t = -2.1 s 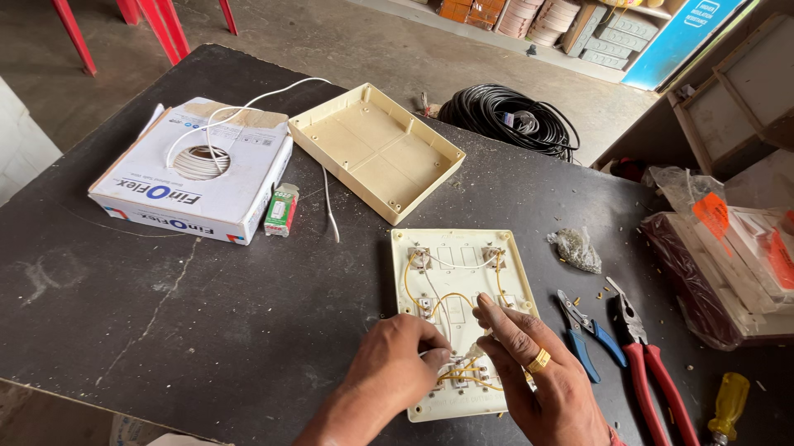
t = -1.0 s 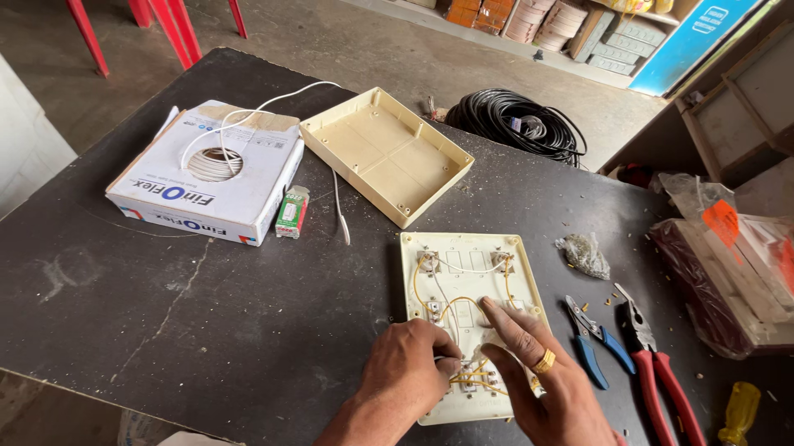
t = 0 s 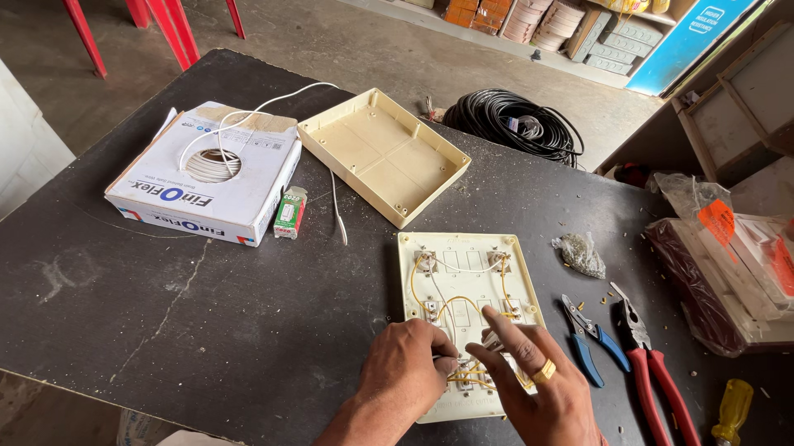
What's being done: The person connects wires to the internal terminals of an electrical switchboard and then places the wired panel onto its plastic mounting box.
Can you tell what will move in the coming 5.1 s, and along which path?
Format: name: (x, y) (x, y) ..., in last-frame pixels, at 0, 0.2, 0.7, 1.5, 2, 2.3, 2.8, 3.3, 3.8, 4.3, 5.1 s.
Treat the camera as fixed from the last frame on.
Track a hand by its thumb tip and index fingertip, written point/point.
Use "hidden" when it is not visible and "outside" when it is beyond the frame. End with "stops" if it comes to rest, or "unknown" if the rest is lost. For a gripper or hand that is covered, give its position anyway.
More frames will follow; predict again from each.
cream switchboard panel with wiring: (468, 322) (468, 322) (468, 322) (486, 319) (493, 321) (500, 317) stops
clear-handled tester screwdriver: (489, 342) (489, 341) (489, 341) (591, 360) (586, 376) (595, 370) (551, 347) (565, 349) (604, 388) stops
blue-handled wire stripper: (587, 332) (587, 332) (587, 332) (587, 332) (587, 332) (587, 332) (587, 332) (587, 332) (579, 324) (632, 317) (515, 339)
short white wire: (449, 359) (452, 358) (451, 359) (353, 326) (393, 260) (415, 325) (498, 376) (444, 383) (464, 367) (475, 364) (502, 395)
left hand: (456, 367)/(452, 364) (454, 366)/(452, 362) (456, 369)/(451, 365) (391, 298)/(419, 289) (368, 229)/(386, 251) (407, 248)/(408, 301) (503, 383)/(479, 396) (462, 318)/(468, 301) (459, 309)/(447, 316) (468, 311)/(466, 316) (484, 315)/(483, 320)
right hand: (479, 361)/(486, 307) (485, 363)/(483, 313) (483, 358)/(492, 309) (551, 355)/(565, 341) (542, 372)/(558, 356) (547, 372)/(561, 364) (501, 347)/(503, 326) (528, 354)/(521, 346) (575, 349)/(592, 327) (630, 311)/(626, 320) (507, 351)/(507, 298)

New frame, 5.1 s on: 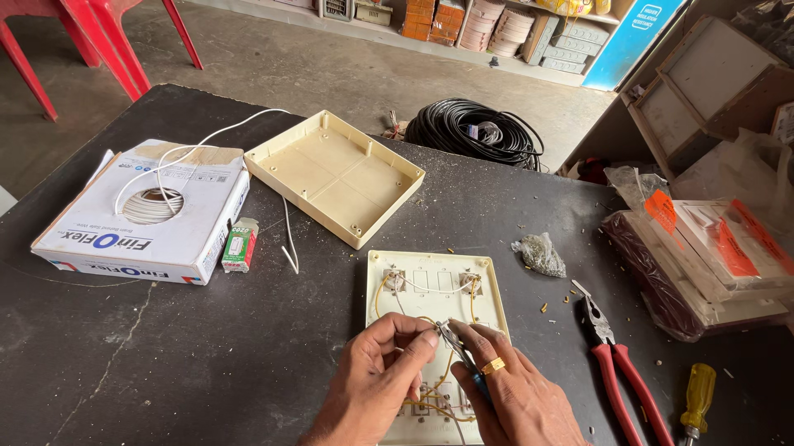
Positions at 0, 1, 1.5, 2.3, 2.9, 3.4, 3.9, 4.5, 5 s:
cream switchboard panel with wiring: (439, 342) (439, 342) (439, 342) (439, 342) (439, 342) (439, 342) (439, 342) (401, 364) (420, 372)
clear-handled tester screwdriver: (548, 404) (548, 404) (548, 404) (548, 404) (548, 404) (548, 404) (548, 404) (541, 445) (569, 408)
blue-handled wire stripper: (466, 359) (460, 365) (478, 345) (470, 357) (468, 346) (569, 332) (558, 353) stops
short white wire: (455, 421) (432, 397) (474, 411) (400, 366) (442, 387) (467, 415) (456, 409) outside (331, 435)
left hand: (431, 338)/(434, 342) (430, 335)/(431, 348) (454, 338)/(454, 343) (437, 339)/(441, 337) (445, 335)/(448, 340) (431, 340)/(435, 343) (393, 324)/(396, 324) (367, 309)/(357, 309) (377, 298)/(367, 296)
right hand: (459, 373)/(454, 318) (450, 373)/(464, 347) (477, 339)/(475, 332) (457, 356)/(462, 332) (470, 356)/(471, 354) (559, 327)/(583, 322) (526, 345)/(533, 333) (507, 384)/(508, 365) (560, 420)/(552, 390)

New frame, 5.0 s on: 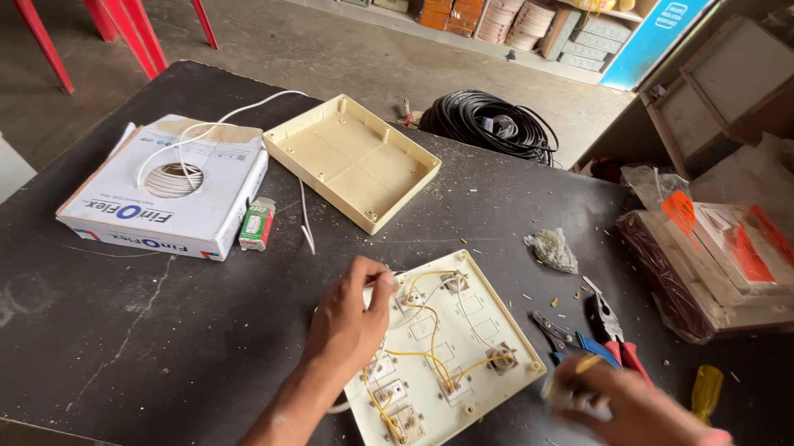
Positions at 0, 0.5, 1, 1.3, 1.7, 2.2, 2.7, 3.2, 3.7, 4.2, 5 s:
cream switchboard panel with wiring: (428, 352) (412, 353) stops
clear-handled tester screwdriver: (573, 396) (434, 271) (413, 269) (409, 267) (411, 270) (411, 269) (398, 276) (401, 275) (398, 269) (397, 268) (537, 307)
short white wire: (337, 408) (389, 391) (393, 388) (394, 389) (392, 389) (394, 389) (395, 388) (393, 388) (396, 388) (395, 387) (409, 381)
left hand: (389, 279)/(378, 277) (394, 318)/(376, 304) (394, 322)/(375, 306) (393, 324)/(375, 306) (392, 324)/(373, 305) (392, 324)/(374, 306) (394, 325)/(375, 303) (394, 323)/(374, 299) (396, 324)/(375, 296) (395, 325)/(375, 299) (374, 309)/(369, 313)
right hand: (562, 409)/(555, 380) (437, 278)/(450, 238) (416, 275)/(424, 233) (419, 275)/(419, 229) (429, 281)/(423, 228) (425, 283)/(417, 228) (405, 283)/(395, 236) (420, 275)/(410, 247) (417, 277)/(405, 249) (411, 277)/(398, 251) (454, 324)/(459, 302)

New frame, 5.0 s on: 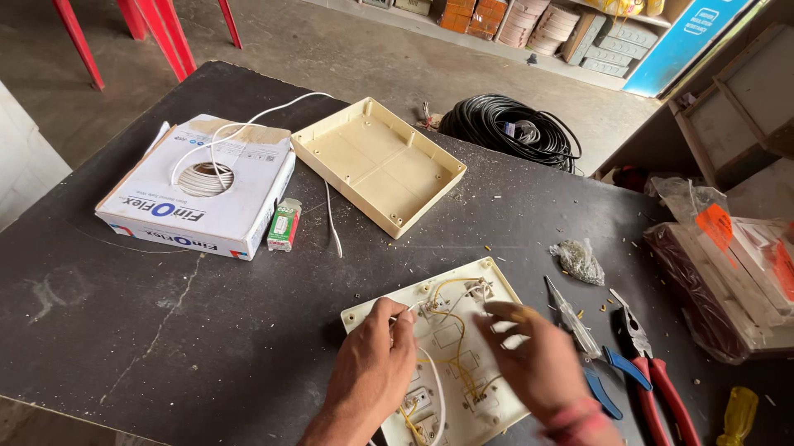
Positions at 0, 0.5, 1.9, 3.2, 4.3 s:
cream switchboard panel with wiring: (447, 361) (450, 374) (462, 371) stops
short white wire: (440, 391) (403, 435) (432, 347) (454, 355) (444, 352)
left hand: (406, 317)/(399, 321) (410, 323)/(400, 323) (466, 336)/(463, 338) (479, 351)/(486, 344) (480, 349)/(484, 343)
right hand: (486, 335)/(490, 313) (465, 345)/(477, 343) (481, 345)/(476, 345) (509, 347)/(495, 357) (504, 343)/(491, 351)

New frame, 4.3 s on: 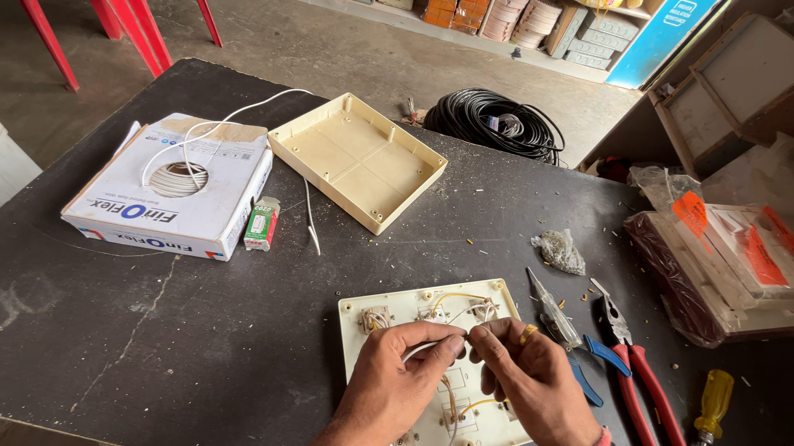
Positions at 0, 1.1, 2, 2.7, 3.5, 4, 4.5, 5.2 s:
short white wire: (422, 348) (416, 340) (419, 345) (434, 353) (453, 353) (430, 357) (466, 399) (445, 409)
left hand: (457, 344)/(461, 338) (445, 341)/(441, 339) (445, 348)/(444, 346) (450, 355)/(448, 353) (449, 357)/(444, 336) (438, 364)/(440, 328) (447, 391)/(440, 339) (427, 325)/(422, 318)
right hand: (482, 337)/(470, 345) (471, 362)/(470, 332) (466, 360)/(469, 346) (473, 360)/(472, 353) (477, 339)/(468, 352) (457, 342)/(444, 342) (468, 342)/(452, 331) (447, 353)/(446, 331)

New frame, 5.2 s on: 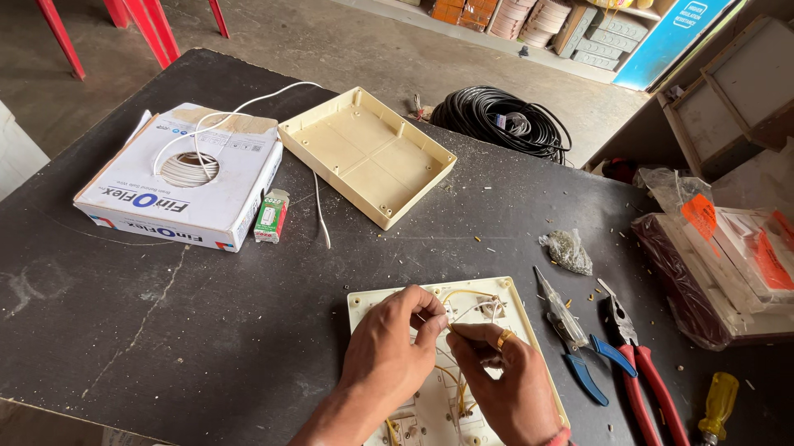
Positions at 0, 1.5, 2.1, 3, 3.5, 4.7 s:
clear-handled tester screwdriver: (561, 312) (561, 312) (561, 312) (561, 312) (572, 300) (463, 291)
short white wire: (454, 403) (459, 421) (455, 423) (472, 425) (485, 389) (475, 394)
left hand: (438, 320)/(432, 313) (423, 313)/(428, 299) (417, 312)/(421, 303) (423, 314)/(429, 309) (446, 321)/(429, 314) (437, 328)/(423, 317)
right hand: (457, 347)/(456, 326) (446, 340)/(449, 323) (447, 341)/(448, 327) (467, 335)/(468, 312) (578, 324)/(588, 308) (476, 301)/(477, 257)

